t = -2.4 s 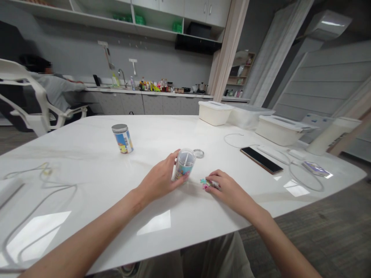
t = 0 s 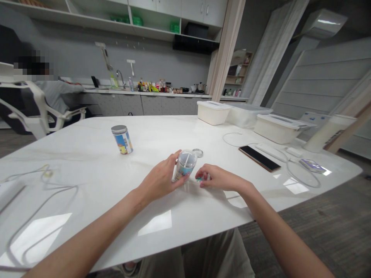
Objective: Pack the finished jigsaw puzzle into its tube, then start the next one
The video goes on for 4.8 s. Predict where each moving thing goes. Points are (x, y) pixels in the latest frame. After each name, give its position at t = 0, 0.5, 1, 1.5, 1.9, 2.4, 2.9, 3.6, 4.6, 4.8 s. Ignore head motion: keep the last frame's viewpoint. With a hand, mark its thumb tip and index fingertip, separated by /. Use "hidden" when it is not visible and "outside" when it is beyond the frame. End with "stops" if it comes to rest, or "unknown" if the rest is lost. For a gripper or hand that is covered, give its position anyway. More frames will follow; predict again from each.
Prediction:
teal and pink puzzle tube: (185, 166) (185, 167) (185, 167) (185, 167) (185, 168) (185, 168) (185, 169) (189, 176) (179, 167) (178, 163)
teal and pink puzzle pieces: (199, 180) (203, 182) (202, 183) (205, 175) (188, 158) (186, 158) hidden hidden hidden hidden
left hand: (186, 176)/(183, 152) (186, 177)/(183, 152) (185, 176)/(184, 152) (186, 176)/(185, 152) (186, 177)/(186, 153) (186, 177)/(186, 153) (186, 177)/(186, 153) (185, 183)/(189, 162) (183, 166)/(177, 158) (183, 167)/(178, 156)
right hand: (201, 185)/(196, 179) (203, 188)/(200, 184) (203, 186)/(202, 184) (201, 173)/(198, 174) (193, 158)/(187, 162) (192, 159)/(187, 163) (194, 153)/(191, 159) (213, 192)/(213, 192) (210, 155)/(204, 150) (209, 156)/(203, 152)

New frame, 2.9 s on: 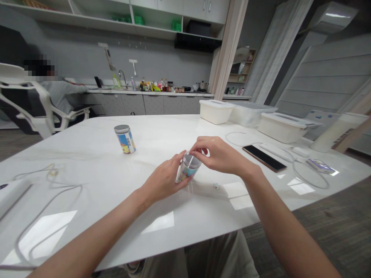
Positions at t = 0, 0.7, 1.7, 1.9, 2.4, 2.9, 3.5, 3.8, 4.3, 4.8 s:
teal and pink puzzle tube: (188, 168) (192, 176) (182, 167) (181, 163) (190, 180) (184, 163) (181, 152) (182, 153) (186, 155) (194, 158)
silver tube lid: (201, 152) (201, 152) (201, 152) (201, 152) (199, 153) (196, 154) (201, 140) (200, 137) (203, 142) (201, 137)
left hand: (189, 176)/(189, 152) (188, 183)/(193, 161) (186, 166)/(180, 157) (187, 167)/(181, 155) (181, 185)/(192, 169) (185, 177)/(183, 162) (186, 158)/(179, 151) (187, 161)/(181, 154) (191, 166)/(185, 158) (198, 168)/(190, 168)
right hand: (197, 153)/(194, 159) (217, 193)/(217, 192) (214, 154)/(208, 150) (212, 156)/(207, 151) (195, 144)/(194, 140) (194, 158)/(192, 148) (200, 140)/(197, 137) (200, 138)/(195, 135) (199, 136)/(204, 136) (202, 135)/(199, 136)

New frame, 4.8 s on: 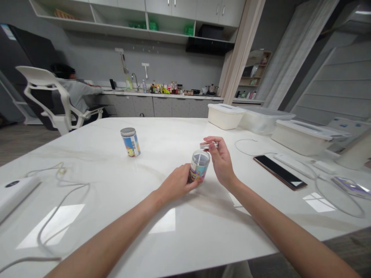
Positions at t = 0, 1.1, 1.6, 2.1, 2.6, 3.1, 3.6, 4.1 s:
teal and pink puzzle tube: (199, 167) (193, 170) (192, 172) (186, 166) (181, 160) (186, 167) hidden hidden
silver tube lid: (208, 145) (195, 157) (194, 159) (190, 163) (181, 150) (184, 157) (181, 150) (181, 153)
left hand: (203, 179)/(195, 178) (196, 179)/(190, 176) (193, 180)/(193, 173) unknown
right hand: (209, 144)/(206, 144) (195, 159)/(186, 155) (191, 161)/(185, 160) (188, 169)/(182, 171) (178, 149)/(178, 147) (189, 153)/(182, 157) (185, 152)/(180, 149) (183, 158)/(180, 153)

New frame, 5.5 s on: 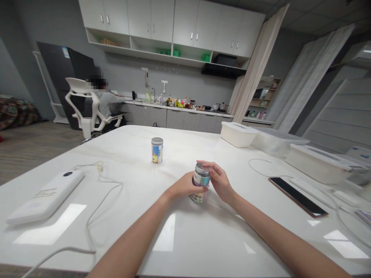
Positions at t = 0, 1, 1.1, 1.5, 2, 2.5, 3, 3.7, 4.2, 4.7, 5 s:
teal and pink puzzle tube: (200, 184) (197, 193) (195, 193) (193, 190) (194, 190) (195, 187) (198, 180) (200, 171) stops
silver tube lid: (202, 168) (202, 174) (201, 174) (199, 172) (200, 172) (200, 170) (199, 169) (202, 161) stops
left hand: (207, 189)/(207, 183) (202, 196)/(211, 188) (201, 195)/(209, 189) (198, 190)/(204, 190) (199, 190)/(206, 190) (203, 187)/(203, 188) (204, 186)/(202, 181) (203, 180)/(199, 173) (202, 179)/(197, 173) stops
right hand: (209, 169)/(203, 167) (212, 171)/(206, 174) (211, 172)/(207, 175) (208, 171)/(204, 172) (210, 171)/(205, 173) (206, 171)/(198, 167) (204, 176)/(198, 168) (207, 170)/(207, 157) (213, 168)/(212, 156) (218, 169)/(218, 161) (211, 171)/(212, 166)

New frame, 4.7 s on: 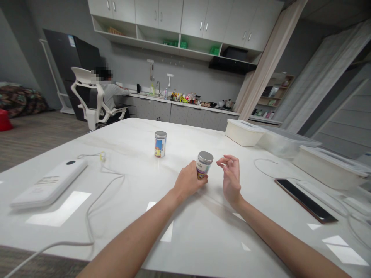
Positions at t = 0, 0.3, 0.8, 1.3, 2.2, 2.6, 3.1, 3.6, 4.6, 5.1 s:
teal and pink puzzle tube: (203, 166) (203, 165) (197, 156) (213, 147) stops
silver tube lid: (206, 157) (205, 156) (200, 147) (215, 139) stops
blue and yellow puzzle tube: (160, 145) (160, 145) (160, 145) (160, 145) (159, 143) (176, 147) (189, 154) (194, 158) (197, 172) (198, 170)
silver tube lid: (161, 134) (161, 134) (161, 134) (161, 134) (160, 134) (177, 138) (189, 144) (197, 148) (229, 160) (215, 169)
left hand: (205, 176)/(200, 169) (204, 175)/(198, 168) (192, 169)/(190, 173) (196, 169)/(193, 170) (166, 142)/(151, 136) (183, 153)/(176, 149) (195, 160)/(190, 151) (200, 167)/(198, 160) (197, 176)/(202, 180) (199, 186)/(206, 174)
right hand: (224, 167)/(224, 159) (215, 168)/(216, 163) (201, 179)/(202, 178) (201, 185)/(199, 184) (204, 184)/(201, 183) (203, 185)/(201, 183) (203, 185)/(200, 184) (214, 165)/(214, 164) (231, 160)/(219, 158) (216, 161)/(219, 172)

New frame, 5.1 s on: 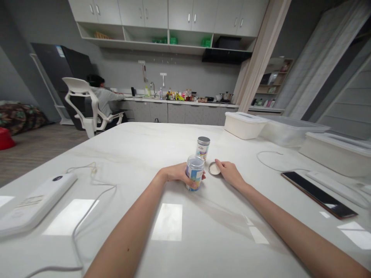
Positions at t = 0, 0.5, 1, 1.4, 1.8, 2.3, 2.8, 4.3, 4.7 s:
blue and yellow puzzle tube: (195, 173) (191, 162) (193, 161) (194, 161) (192, 158) (196, 164) (193, 162) (197, 162) (193, 161)
left hand: (196, 191)/(203, 176) (199, 172)/(198, 163) (201, 169)/(199, 163) (203, 170)/(199, 164) (195, 169)/(194, 159) (191, 171)/(195, 161) (186, 159)/(194, 155) (194, 160)/(203, 159) (190, 157)/(199, 156)
right hand: (215, 160)/(220, 172) (210, 168)/(210, 167) (209, 171)/(207, 168) (208, 173)/(204, 168) (209, 165)/(206, 162) (208, 164)/(192, 169) (209, 164)/(195, 169) (208, 165)/(194, 169) (207, 166)/(200, 164)

